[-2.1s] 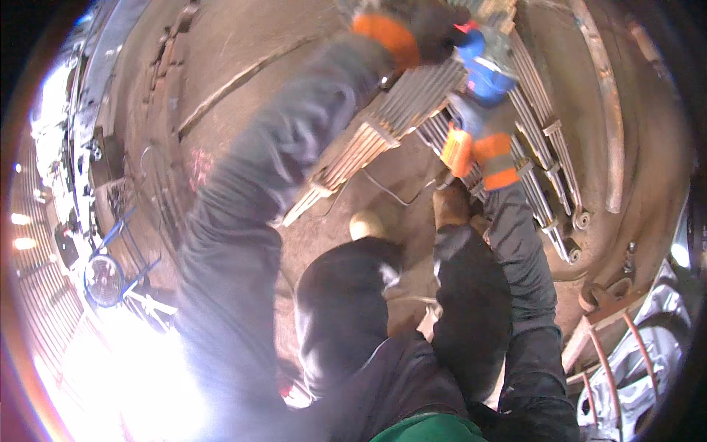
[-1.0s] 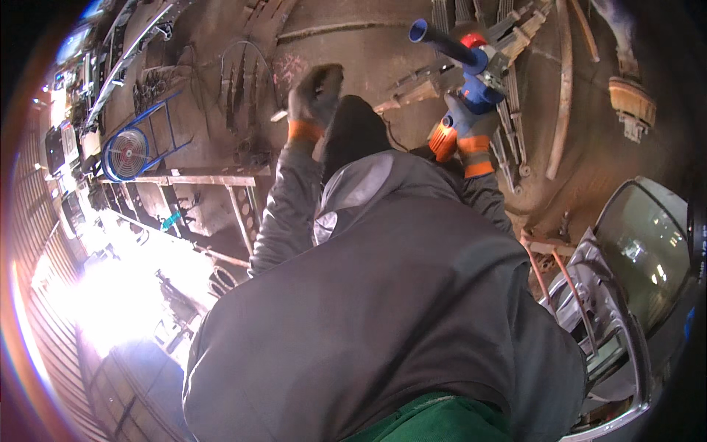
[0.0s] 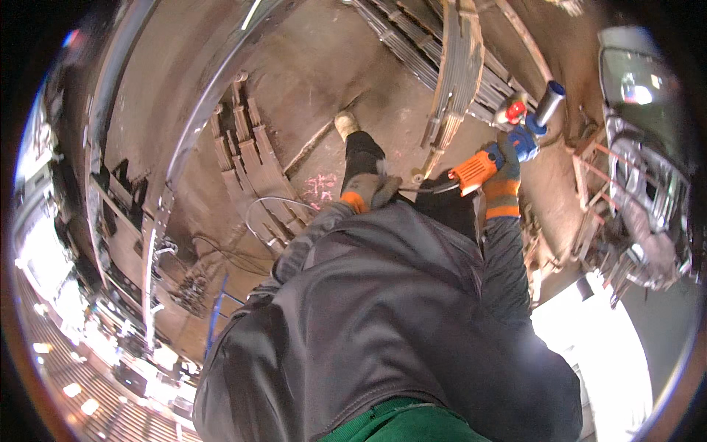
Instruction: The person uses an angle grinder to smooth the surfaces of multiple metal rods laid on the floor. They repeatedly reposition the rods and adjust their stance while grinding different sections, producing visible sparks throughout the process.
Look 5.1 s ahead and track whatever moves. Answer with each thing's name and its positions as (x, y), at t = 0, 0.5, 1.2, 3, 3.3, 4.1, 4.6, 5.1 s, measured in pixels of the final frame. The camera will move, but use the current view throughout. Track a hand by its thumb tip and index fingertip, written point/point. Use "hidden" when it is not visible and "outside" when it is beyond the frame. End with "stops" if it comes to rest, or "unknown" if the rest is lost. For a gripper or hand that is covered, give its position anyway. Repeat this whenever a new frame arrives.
blue and orange angle grinder: (510, 144) (462, 176) (447, 118) (450, 51) (450, 65) (458, 80) (460, 57) (457, 50)
left hand: (397, 182)/(392, 183) (415, 129)/(417, 100) (439, 83)/(442, 83) (441, 24)/(442, 22) (442, 35)/(441, 32) (452, 52)/(450, 50) (451, 33)/(450, 28) (444, 28)/(443, 21)
right hand: (500, 139)/(498, 141) (449, 166)/(452, 170) (437, 113)/(441, 128) (446, 48)/(446, 55) (447, 57)/(448, 63) (448, 76)/(451, 82) (453, 57)/(456, 62) (449, 52)/(452, 55)

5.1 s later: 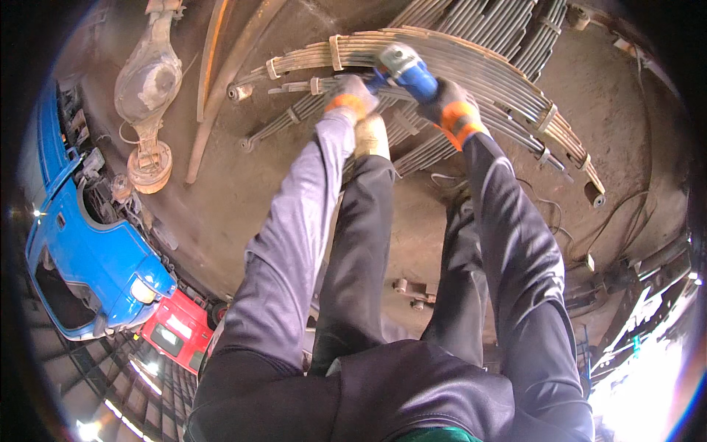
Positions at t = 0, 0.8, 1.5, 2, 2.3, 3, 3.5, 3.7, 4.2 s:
blue and orange angle grinder: (415, 78) (392, 78) (409, 73) (400, 59) (395, 60) (433, 48) (374, 68) (392, 57) (401, 55)
left hand: (375, 99)/(361, 94) (354, 100)/(341, 96) (360, 91)/(353, 86) (352, 77)/(345, 73) (346, 82)/(340, 77) (381, 64)/(370, 59) (339, 88)/(320, 85) (355, 78)/(336, 77) (362, 77)/(346, 73)
right hand: (424, 106)/(429, 92) (400, 104)/(405, 92) (411, 101)/(416, 88) (405, 87)/(410, 77) (400, 89)/(407, 77) (434, 77)/(440, 65) (383, 93)/(390, 77) (397, 85)/(403, 72) (407, 82)/(412, 69)

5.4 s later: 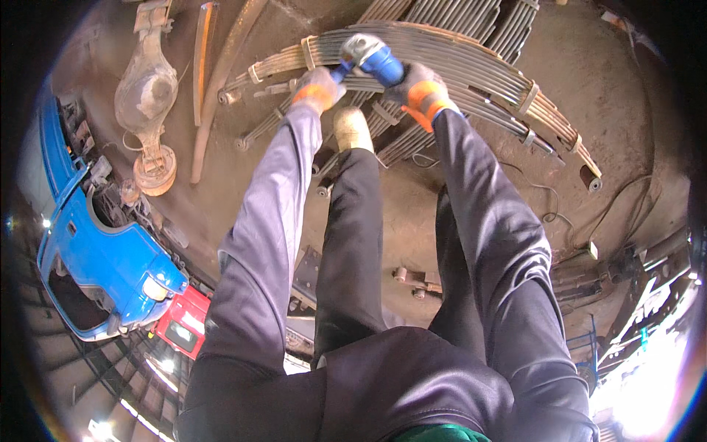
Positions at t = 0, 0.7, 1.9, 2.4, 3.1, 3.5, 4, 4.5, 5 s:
blue and orange angle grinder: (381, 65) (407, 45) (407, 61) (426, 57) (473, 60) (472, 70) (467, 69) (414, 57) (447, 67)
left hand: (342, 88)/(328, 82) (361, 61)/(351, 55) (362, 79)/(350, 74) (377, 76)/(362, 69) (415, 61)/(407, 55) (420, 74)/(413, 67) (418, 59)/(416, 50) (371, 51)/(364, 43) (400, 52)/(400, 42)
right hand: (391, 93)/(399, 80) (417, 78)/(427, 67) (417, 91)/(423, 76) (432, 88)/(438, 74) (471, 89)/(478, 78) (476, 102)/(485, 78) (464, 98)/(476, 81) (411, 90)/(424, 74) (434, 92)/(452, 80)

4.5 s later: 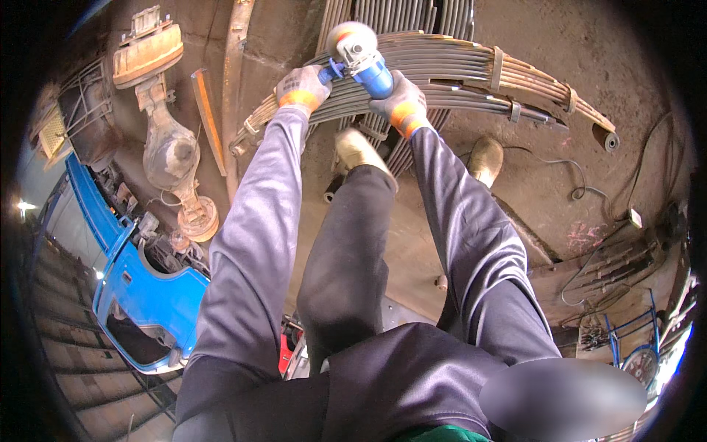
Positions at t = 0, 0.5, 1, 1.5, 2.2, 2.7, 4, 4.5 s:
blue and orange angle grinder: (370, 72) (405, 69) (382, 68) (369, 64) (362, 68) (383, 64) (369, 61) (353, 65)
left hand: (328, 82)/(323, 76) (356, 72)/(354, 62) (341, 77)/(337, 63) (318, 31)/(324, 24) (328, 33)/(333, 32) (367, 27)/(367, 26) (342, 26)/(347, 24) (322, 36)/(325, 34)
right hand: (376, 105)/(388, 84) (401, 99)/(416, 80) (394, 99)/(404, 77) (339, 77)/(357, 65) (323, 74)/(340, 61) (339, 67)/(355, 54) (329, 68)/(344, 52) (319, 76)/(335, 59)

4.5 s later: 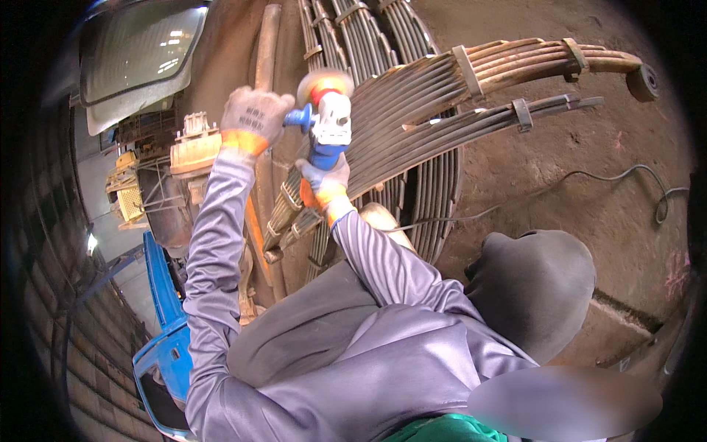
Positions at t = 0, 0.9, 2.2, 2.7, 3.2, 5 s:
blue and orange angle grinder: (327, 141) (323, 146) (352, 141) (358, 129) (366, 125) (392, 112)
left hand: (276, 112)/(278, 110) (272, 117)/(273, 113) (296, 103)/(298, 102) (306, 92)/(309, 88) (312, 86)/(317, 81) (347, 60)/(349, 58)
right hand: (297, 159)/(319, 142) (293, 161)/(314, 147) (313, 156)/(334, 143) (319, 148)/(338, 133) (329, 141)/(346, 132) (346, 130)/(367, 120)

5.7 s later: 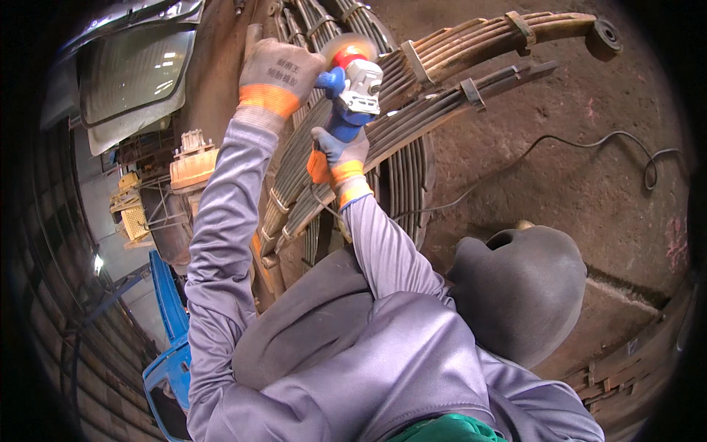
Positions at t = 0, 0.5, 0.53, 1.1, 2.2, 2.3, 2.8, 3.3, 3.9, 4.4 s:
blue and orange angle grinder: (350, 110) (360, 99) (364, 99) (370, 96) (316, 173) (315, 170) (300, 157) (285, 160) (295, 180) (280, 153)
left hand: (300, 75)/(304, 72) (306, 54)/(314, 47) (306, 56)/(315, 49) (319, 49)/(326, 44) (275, 154)/(277, 146) (263, 167)/(266, 160) (309, 188)/(302, 192) (299, 193)/(303, 199) (311, 214)/(315, 218) (294, 191)/(298, 195)
right hand: (315, 129)/(332, 119) (322, 116)/(339, 110) (322, 117)/(339, 110) (328, 113)/(348, 105) (305, 195)/(313, 184) (309, 196)/(314, 185) (314, 173)/(312, 151) (298, 165)/(293, 145) (307, 181)/(300, 162) (298, 153)/(295, 140)

